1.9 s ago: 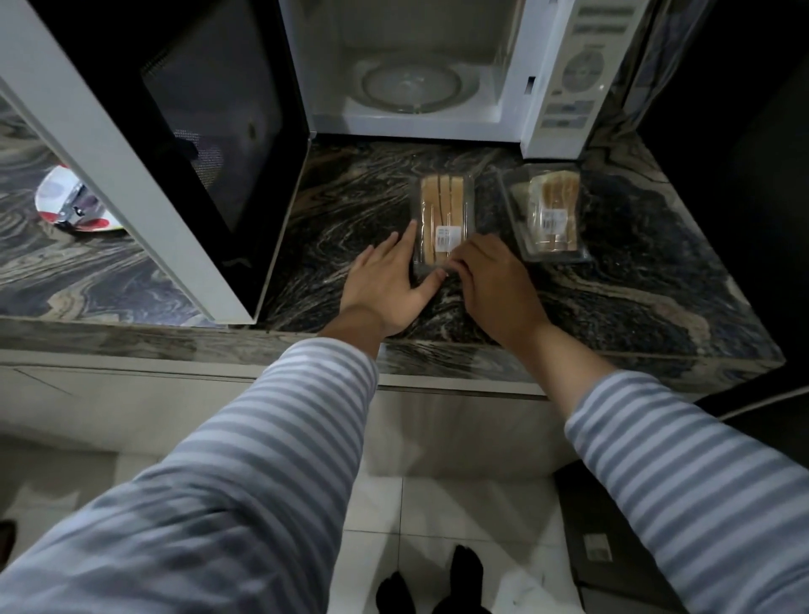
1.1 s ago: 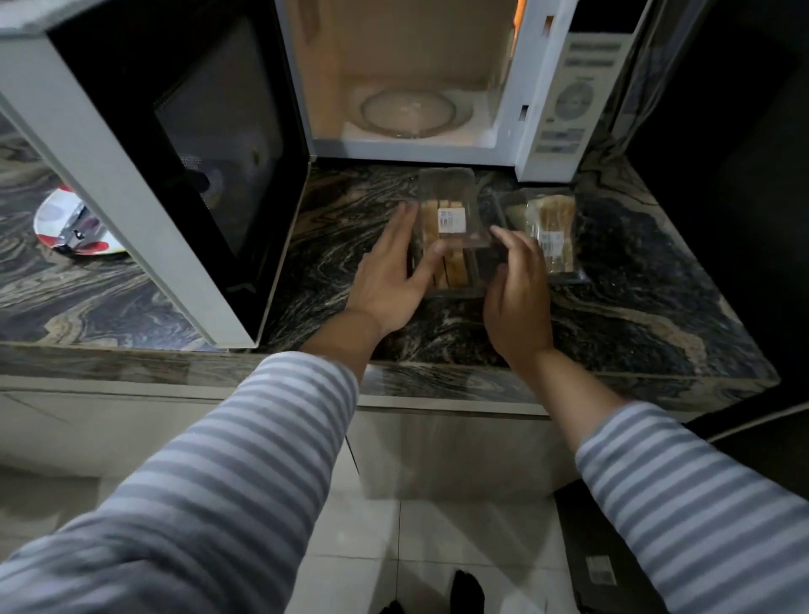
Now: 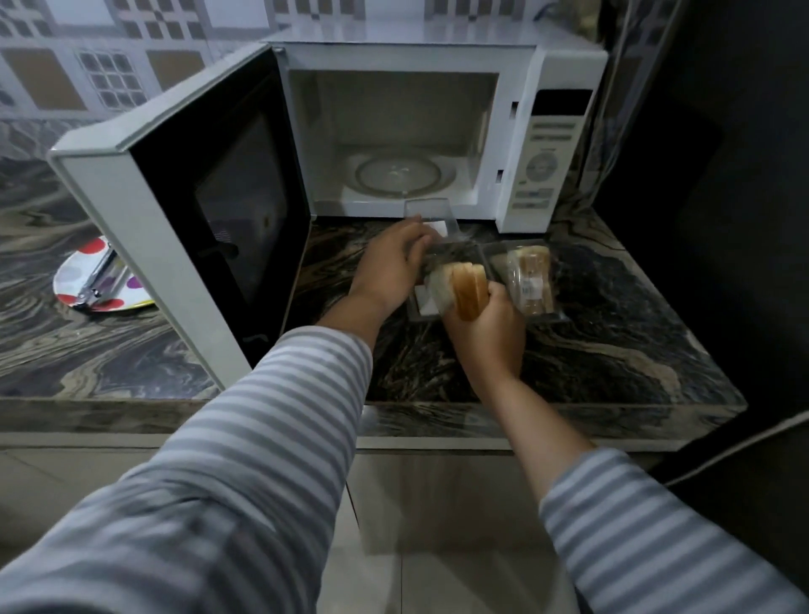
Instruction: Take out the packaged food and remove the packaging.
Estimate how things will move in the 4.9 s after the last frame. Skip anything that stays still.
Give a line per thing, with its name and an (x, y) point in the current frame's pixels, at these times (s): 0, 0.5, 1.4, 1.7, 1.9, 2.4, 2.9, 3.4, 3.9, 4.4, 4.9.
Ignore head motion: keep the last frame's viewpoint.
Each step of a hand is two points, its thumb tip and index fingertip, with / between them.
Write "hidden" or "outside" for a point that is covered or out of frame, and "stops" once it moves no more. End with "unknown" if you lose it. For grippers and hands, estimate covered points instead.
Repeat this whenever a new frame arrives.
clear plastic sandwich container: (436, 260) (424, 278) stops
triangular sandwich: (460, 290) (506, 312) (436, 154) (401, 150) (387, 143) (377, 147) (379, 159) stops
left hand: (426, 241)/(439, 243) (414, 312)/(421, 314) (365, 254)/(357, 241) (372, 254)/(358, 234) (373, 248)/(359, 233) (375, 254)/(361, 235) (367, 282)/(363, 267) (452, 338)/(457, 318) (546, 316)/(514, 262) (545, 319)/(519, 260) (538, 324)/(521, 261)
right hand: (445, 294)/(469, 292) (494, 321)/(525, 305) (427, 159)/(449, 154) (391, 156)/(409, 154) (378, 151)/(384, 150) (365, 149)/(379, 147) (437, 198)/(444, 183) (534, 306)/(521, 294) (548, 318)/(542, 318) (552, 315)/(545, 320) (560, 309)/(548, 316)

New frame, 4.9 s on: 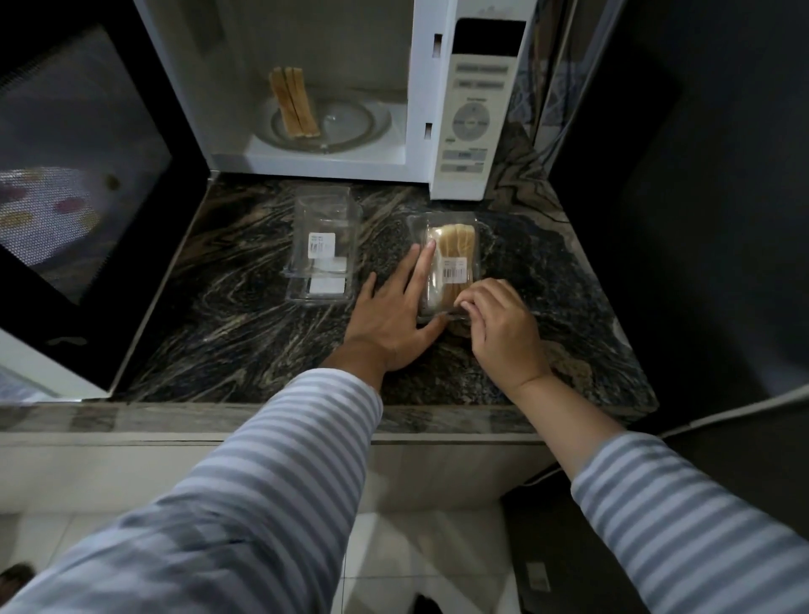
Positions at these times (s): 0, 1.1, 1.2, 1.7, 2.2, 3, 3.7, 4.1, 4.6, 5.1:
clear plastic sandwich container: (446, 266) (466, 216) (465, 214) (452, 237) (443, 253) (442, 245) stops
triangular sandwich: (451, 261) (464, 245) (464, 241) (495, 299) (532, 323) (418, 139) (342, 97) (341, 90) (340, 99) (340, 99)
left hand: (450, 312)/(429, 240) (472, 200)/(469, 200) (469, 202)/(467, 201) (456, 222)/(456, 223) (435, 290)/(439, 289) (322, 203)/(328, 186) (276, 214)/(277, 206) (280, 217)/(280, 209) (279, 223)/(279, 210) (294, 245)/(293, 228)
right hand: (472, 296)/(462, 303) (445, 245)/(471, 242) (447, 241)/(470, 239) (491, 305)/(522, 281) (527, 320)/(569, 307) (411, 133)/(449, 125) (334, 94)/(347, 105) (331, 93)/(355, 87) (324, 108)/(358, 101) (334, 243)/(348, 226)

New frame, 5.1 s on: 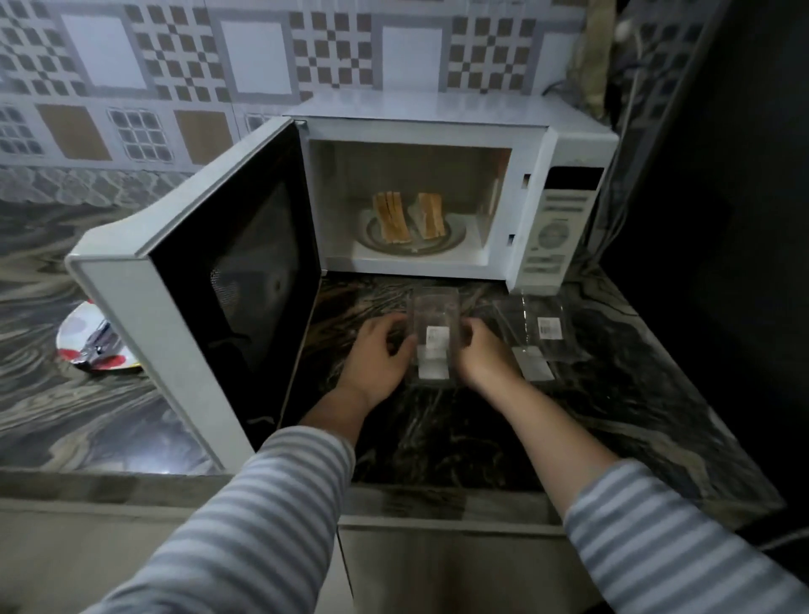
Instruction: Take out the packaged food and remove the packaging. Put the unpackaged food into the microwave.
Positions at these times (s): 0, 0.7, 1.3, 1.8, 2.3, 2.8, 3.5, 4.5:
clear plastic sandwich container: (434, 337) (431, 351) (434, 349) (434, 349) (434, 349) (434, 349) (429, 344) (415, 228)
clear plastic sandwich container: (536, 335) (536, 335) (536, 335) (543, 341) (541, 338) (534, 342) (534, 340) (522, 237)
left hand: (414, 336)/(408, 320) (416, 386)/(407, 358) (431, 307)/(422, 294) (533, 354)/(526, 332) (520, 368)/(528, 360) (535, 375)/(519, 354) (480, 326)/(472, 300) (450, 247)/(421, 186)
right hand: (451, 335)/(456, 320) (449, 391)/(452, 365) (495, 324)/(488, 305) (575, 351)/(568, 340) (569, 377)/(570, 362) (571, 386)/(561, 364) (538, 321)/(558, 294) (503, 238)/(547, 181)

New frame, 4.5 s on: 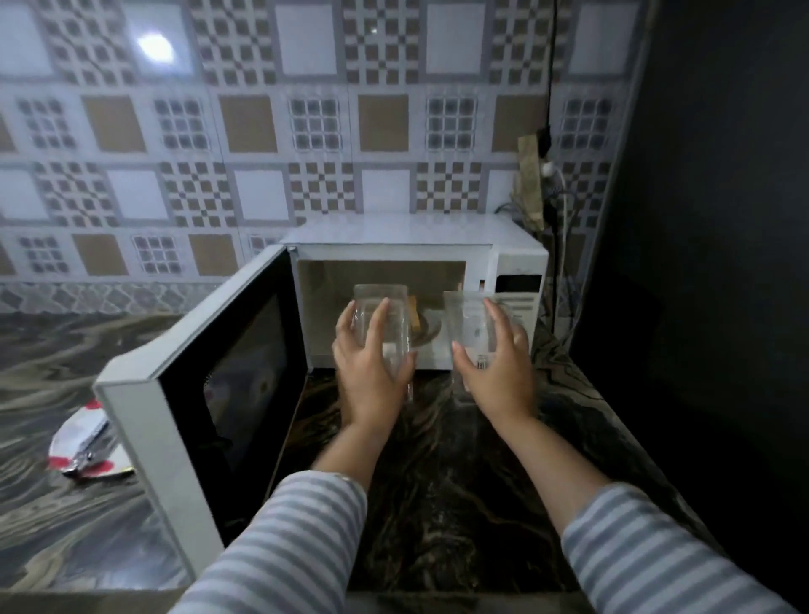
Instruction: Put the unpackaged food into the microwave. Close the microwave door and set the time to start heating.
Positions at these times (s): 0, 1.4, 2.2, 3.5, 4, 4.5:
clear plastic sandwich container: (383, 335) (377, 215) stops
clear plastic sandwich container: (473, 339) (435, 213) stops
white microwave door with dark window: (227, 386) (227, 386) (276, 399) (368, 352) (373, 329) (371, 324)
left hand: (413, 350)/(385, 302) (404, 197)/(364, 171) (260, 247)/(261, 240) (387, 288)/(380, 269) (491, 349)/(478, 297) (481, 344)/(486, 287)
right hand: (456, 342)/(485, 295) (413, 197)/(441, 173) (258, 306)/(301, 288) (453, 294)/(446, 280) (489, 265)/(497, 236) (492, 268)/(498, 238)

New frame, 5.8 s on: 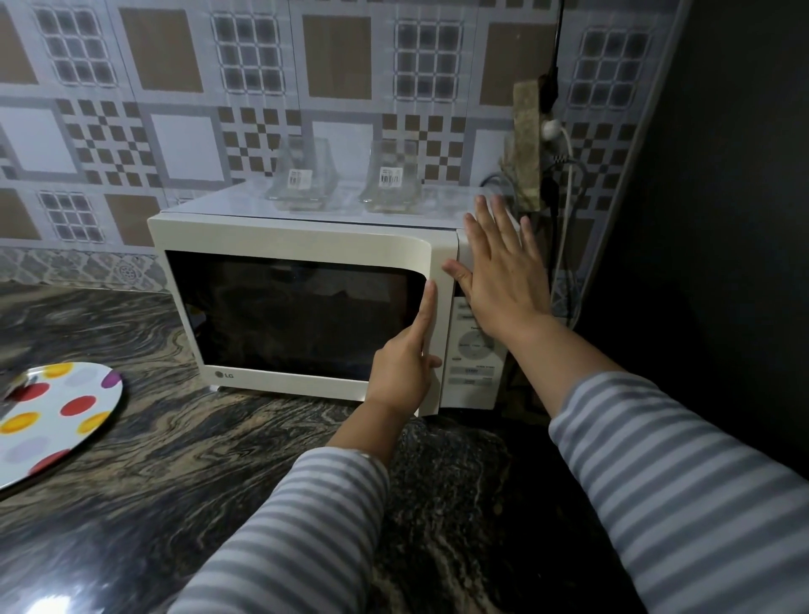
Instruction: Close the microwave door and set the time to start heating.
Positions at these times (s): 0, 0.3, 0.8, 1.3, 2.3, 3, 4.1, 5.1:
left hand: (423, 351)/(431, 281) (423, 349)/(430, 277) (431, 352)/(429, 276) (445, 462)/(434, 421) stops
right hand: (445, 257)/(472, 205) (446, 253)/(471, 211) (450, 261)/(473, 209) (472, 417)/(485, 369) (471, 419)/(480, 363) (478, 399)/(481, 338) (468, 466)/(471, 432) (470, 456)/(482, 409)

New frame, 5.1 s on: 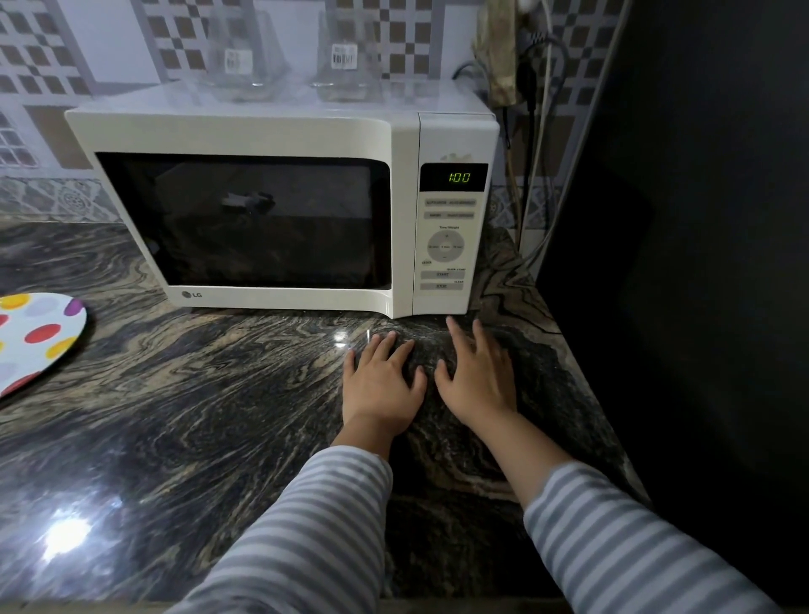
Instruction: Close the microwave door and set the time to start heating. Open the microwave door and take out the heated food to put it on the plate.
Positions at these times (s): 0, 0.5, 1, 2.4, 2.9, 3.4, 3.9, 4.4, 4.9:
white microwave door with dark window: (253, 216) (253, 216) (253, 216) (255, 216) (251, 231) (222, 239) (31, 325) outside outside
left hand: (421, 364)/(409, 331) (422, 364)/(409, 332) (422, 364)/(411, 331) (401, 242)/(392, 148) (340, 236)/(334, 154) (270, 153)/(257, 106) (56, 193)/(104, 142) outside outside
right hand: (441, 355)/(453, 312) (444, 322)/(451, 267) (443, 318)/(443, 266) (428, 136)/(433, 67) (422, 106)/(419, 65) (329, 151)/(359, 102) (42, 178)/(125, 128) outside outside

